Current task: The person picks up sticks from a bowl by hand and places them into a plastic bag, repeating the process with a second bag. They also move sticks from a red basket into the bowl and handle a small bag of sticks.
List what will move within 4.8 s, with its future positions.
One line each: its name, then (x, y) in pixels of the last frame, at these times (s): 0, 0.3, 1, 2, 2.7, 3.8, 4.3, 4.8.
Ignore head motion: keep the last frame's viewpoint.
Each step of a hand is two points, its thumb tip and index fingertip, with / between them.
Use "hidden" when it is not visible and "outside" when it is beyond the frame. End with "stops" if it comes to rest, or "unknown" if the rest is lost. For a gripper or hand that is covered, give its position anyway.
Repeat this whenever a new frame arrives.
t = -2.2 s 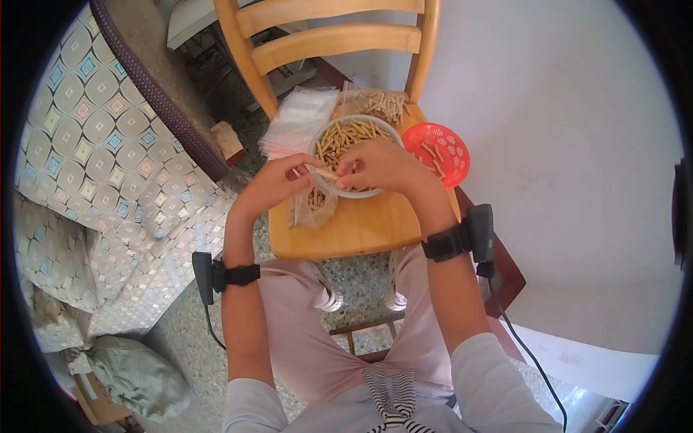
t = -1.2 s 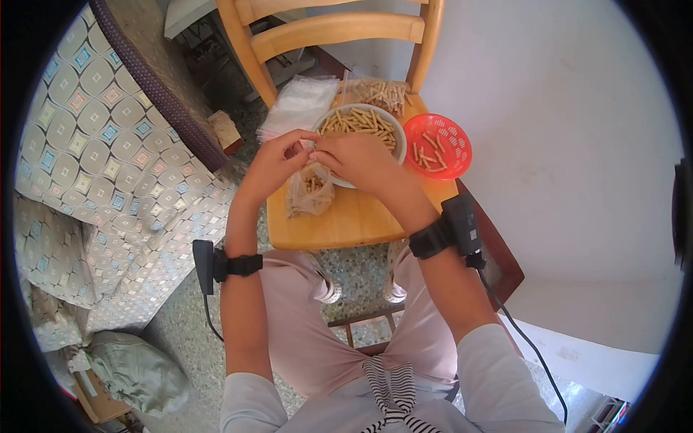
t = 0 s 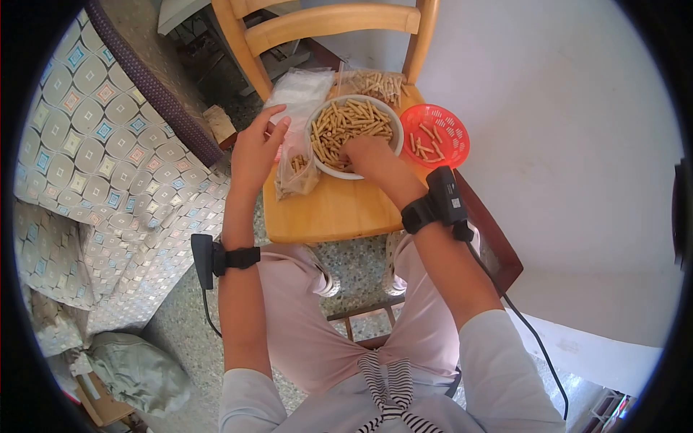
clear plastic bag partly filled with sticks: (296, 173) (297, 175) (302, 171) (299, 172) (300, 177) (321, 172) (312, 171) (308, 172)
short tan stick: hidden (330, 130) (320, 112) hidden hidden hidden hidden hidden
left hand: (288, 122)/(284, 110) (310, 125)/(307, 104) (311, 125)/(309, 114) (303, 127)/(300, 121) (303, 159)/(307, 144) (328, 137)/(333, 120) (325, 133)/(321, 119) (317, 120)/(314, 110)
right hand: (351, 164)/(345, 160) (338, 140)/(336, 134) (327, 117)/(326, 106) (314, 145)/(319, 136) (334, 136)/(333, 123) (347, 147)/(341, 135) (332, 121)/(333, 113) (333, 114)/(338, 104)

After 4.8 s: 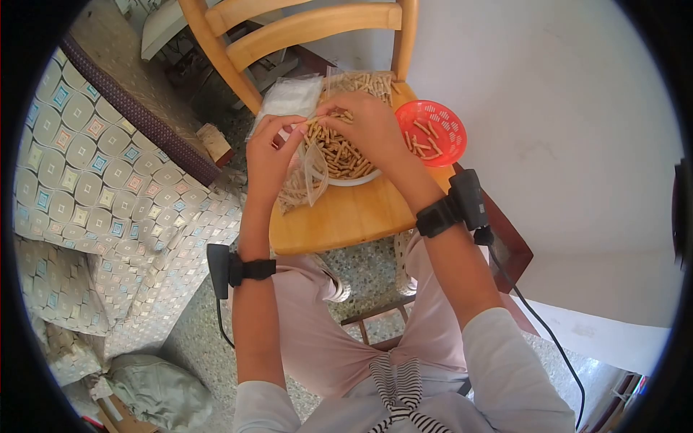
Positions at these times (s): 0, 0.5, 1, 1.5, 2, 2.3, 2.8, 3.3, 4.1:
short tan stick: hidden hidden hidden hidden hidden (326, 125) (306, 138) (306, 138) (308, 124)
left hand: (307, 130)/(303, 120) (315, 133)/(311, 123) (314, 151)/(307, 124) (293, 143)/(262, 105) (302, 136)/(289, 124) (323, 150)/(317, 126) (309, 144)/(306, 135) (310, 141)/(310, 129) (302, 136)/(301, 120)
right hand: (322, 122)/(326, 112) (311, 136)/(310, 126) (319, 124)/(321, 114) (312, 166)/(307, 161) (344, 154)/(338, 147) (335, 137)/(332, 126) (309, 144)/(308, 132) (309, 142)/(320, 133) (323, 126)/(321, 118)

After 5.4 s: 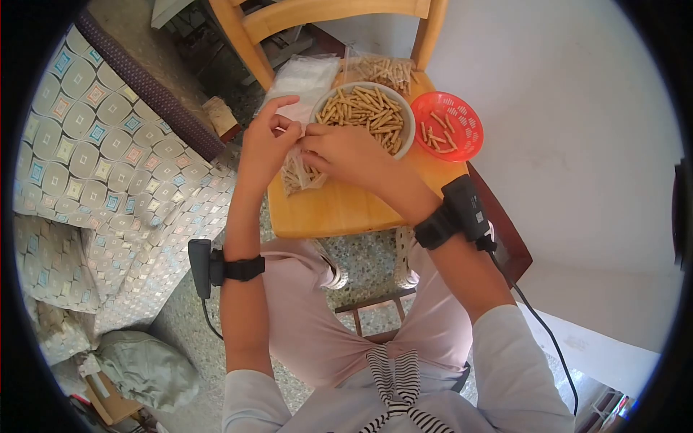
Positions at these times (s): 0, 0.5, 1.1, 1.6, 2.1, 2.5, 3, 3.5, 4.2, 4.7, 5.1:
short tan stick: hidden hidden hidden (341, 97) (345, 99) (356, 87) (363, 84) (368, 81) (356, 76) (371, 88) (346, 150)
left hand: (296, 127)/(297, 101) (305, 126)/(311, 108) (321, 121)/(324, 109) (340, 109)/(336, 96) (342, 102)/(337, 96) (347, 97)/(345, 90) (350, 98)/(349, 87) (358, 99)/(359, 85) (349, 91)/(345, 74) (365, 98)/(362, 83) (329, 116)/(312, 97)
right hand: (304, 162)/(302, 152) (368, 118)/(363, 98) (366, 125)/(360, 113) (345, 106)/(346, 96) (348, 112)/(345, 96) (360, 92)/(360, 73) (371, 90)/(376, 79) (364, 87)/(366, 67) (361, 83)/(362, 66) (359, 98)/(363, 86) (350, 148)/(356, 147)

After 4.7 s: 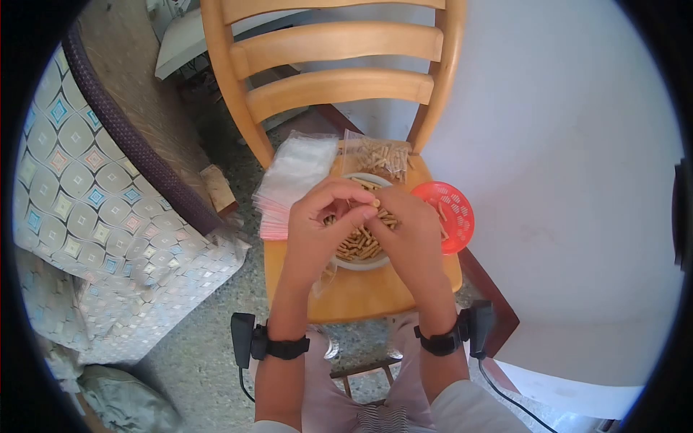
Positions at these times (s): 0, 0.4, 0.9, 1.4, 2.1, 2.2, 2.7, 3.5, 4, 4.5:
clear plastic bag partly filled with sticks: (322, 276) (322, 276) (322, 276) (306, 273) (318, 272) stops
short tan stick: (376, 204) (345, 249) (329, 256) hidden hidden hidden hidden hidden hidden hidden
short tan stick: hidden hidden hidden hidden hidden hidden (354, 188) (338, 195) (351, 209) (355, 200)
left hand: (370, 214)/(367, 200) (330, 216)/(313, 192) (323, 241)/(327, 208) (316, 225)/(322, 186) (350, 223)/(348, 204) (349, 222)/(345, 206) (360, 226)/(357, 201) (335, 203)/(331, 189) (347, 213)/(342, 205) (350, 203)/(346, 198)
right hand: (363, 212)/(368, 199) (349, 248)/(355, 245) (334, 267)/(348, 266) (325, 253)/(336, 252) (370, 208)/(366, 198) (370, 204)/(368, 191) (358, 190)/(354, 180) (350, 203)/(351, 193) (345, 218)/(343, 203) (365, 209)/(369, 200)

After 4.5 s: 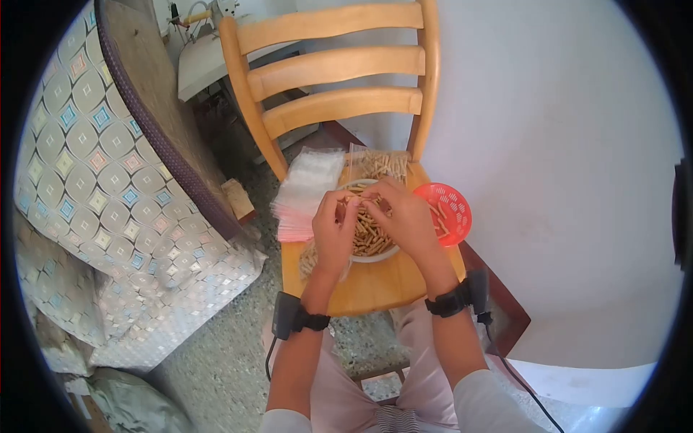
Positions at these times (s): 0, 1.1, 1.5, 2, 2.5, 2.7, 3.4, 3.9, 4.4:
left hand: (355, 202)/(351, 198) (345, 246)/(335, 210) (330, 227)/(330, 194) (348, 207)/(345, 197) (342, 225)/(345, 196) (343, 221)/(340, 195) (330, 222)/(329, 187) (338, 205)/(335, 192) (348, 216)/(347, 207)
right hand: (367, 206)/(370, 198) (354, 246)/(353, 239) (335, 247)/(334, 239) (350, 240)/(346, 226) (359, 239)/(355, 232) (355, 237)/(353, 231) (340, 239)/(340, 233) (362, 225)/(359, 211) (367, 216)/(366, 206)

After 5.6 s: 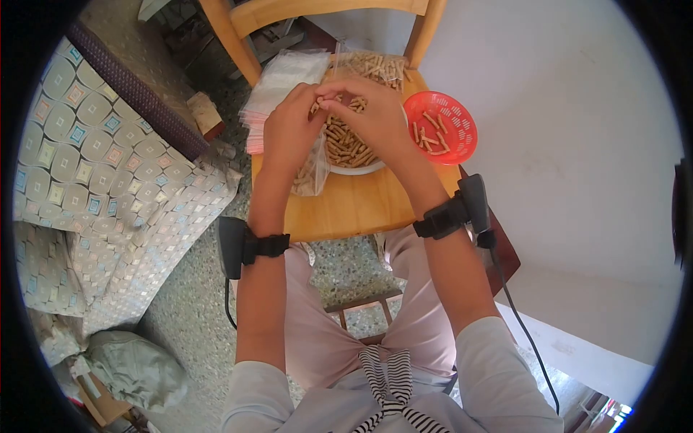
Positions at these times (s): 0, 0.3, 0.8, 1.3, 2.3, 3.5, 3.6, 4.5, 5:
clear plastic bag partly filled with sticks: (309, 174) (309, 174) (304, 175) (292, 167) (305, 174) (305, 174) (305, 174) (294, 169) (294, 167)
short tan stick: (319, 100) (316, 109) (328, 120) hidden hidden hidden hidden hidden hidden
short tan stick: hidden hidden hidden hidden (338, 105) (340, 100) (339, 99) (338, 131) (310, 125)
left hand: (329, 108)/(325, 96) (326, 111)/(325, 96) (318, 133)/(315, 89) (299, 114)/(287, 84) (332, 117)/(328, 100) (336, 110)/(334, 100) (334, 109)/(332, 100) (307, 128)/(308, 103) (305, 119)/(300, 90)
right hand: (326, 104)/(324, 90) (324, 115)/(322, 103) (339, 110)/(340, 106) (318, 151)/(308, 140) (348, 111)/(347, 105) (330, 110)/(338, 103) (329, 111)/(337, 104) (343, 135)/(337, 124) (321, 127)/(315, 122)

